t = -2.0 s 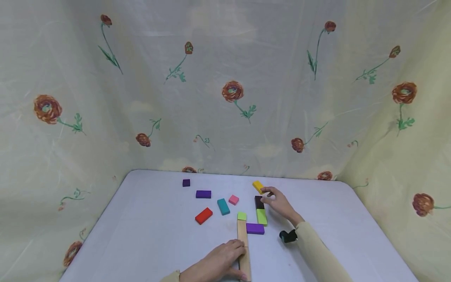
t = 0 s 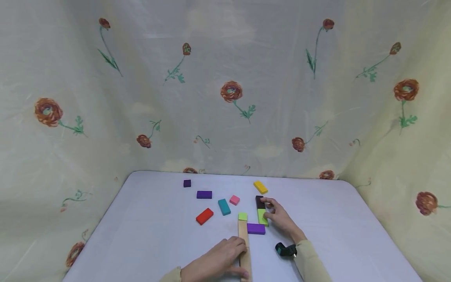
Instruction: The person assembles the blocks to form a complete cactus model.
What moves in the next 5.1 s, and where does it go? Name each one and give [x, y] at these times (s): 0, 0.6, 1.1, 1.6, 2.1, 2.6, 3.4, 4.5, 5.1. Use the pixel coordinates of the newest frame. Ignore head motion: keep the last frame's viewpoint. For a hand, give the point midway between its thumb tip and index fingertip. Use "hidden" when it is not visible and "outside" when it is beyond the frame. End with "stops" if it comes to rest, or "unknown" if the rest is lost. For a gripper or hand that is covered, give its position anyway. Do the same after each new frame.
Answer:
teal rectangular block: [224, 207] [224, 207] [224, 207] [224, 207] [228, 208] [233, 204] [241, 201] [242, 205] [243, 206]
small pink square block: [235, 200] [235, 200] [235, 200] [235, 200] [235, 200] [239, 199] [248, 197] stops
left hand: [252, 256] [240, 209] [231, 199] [230, 202] [233, 204] [238, 201] [245, 197] [247, 200] [246, 201]

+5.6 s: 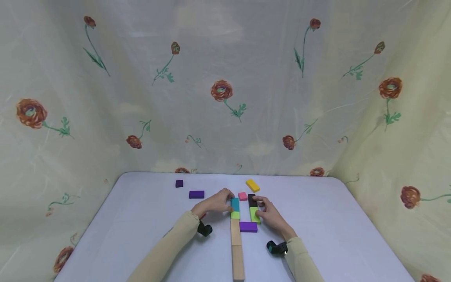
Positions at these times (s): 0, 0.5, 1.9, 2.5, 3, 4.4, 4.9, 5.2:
dark purple rectangular block: [197, 194] [197, 194] [200, 192] [200, 192] [200, 192] [222, 188] [230, 189] [232, 190]
left hand: [239, 199] [238, 199] [204, 188] [203, 189] [205, 189] [226, 184] [233, 185] [236, 185]

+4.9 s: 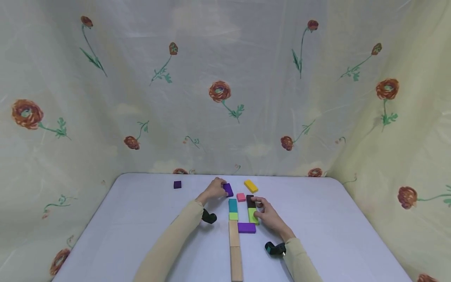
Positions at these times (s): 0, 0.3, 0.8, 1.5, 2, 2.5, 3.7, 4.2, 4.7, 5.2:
small pink square block: [241, 197] [241, 197] [241, 197] [241, 197] [241, 197] [241, 197] [242, 197] [241, 195] [234, 181] [226, 180]
left hand: [232, 185] [234, 186] [235, 187] [236, 188] [236, 188] [237, 186] [246, 193] [247, 192] [240, 179] [232, 177]

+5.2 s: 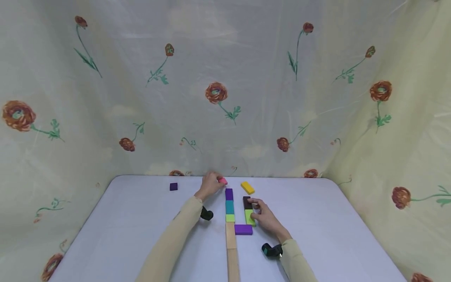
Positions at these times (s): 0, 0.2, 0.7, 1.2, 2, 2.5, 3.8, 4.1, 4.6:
left hand: [229, 179] [227, 181] [225, 180] [228, 180] [232, 182] [232, 182] [248, 183] stops

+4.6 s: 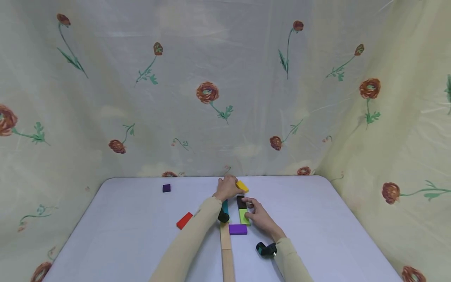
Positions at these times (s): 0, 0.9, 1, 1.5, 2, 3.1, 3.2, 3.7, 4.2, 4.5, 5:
yellow rectangular block: [242, 186] [231, 182] [224, 179] [209, 183] [208, 184] [208, 190] [208, 191] [209, 202] [210, 209] [211, 211] [214, 212]
left hand: [245, 184] [235, 179] [229, 177] [214, 180] [213, 180] [212, 186] [212, 188] [214, 197] [216, 204] [216, 206] [219, 206]

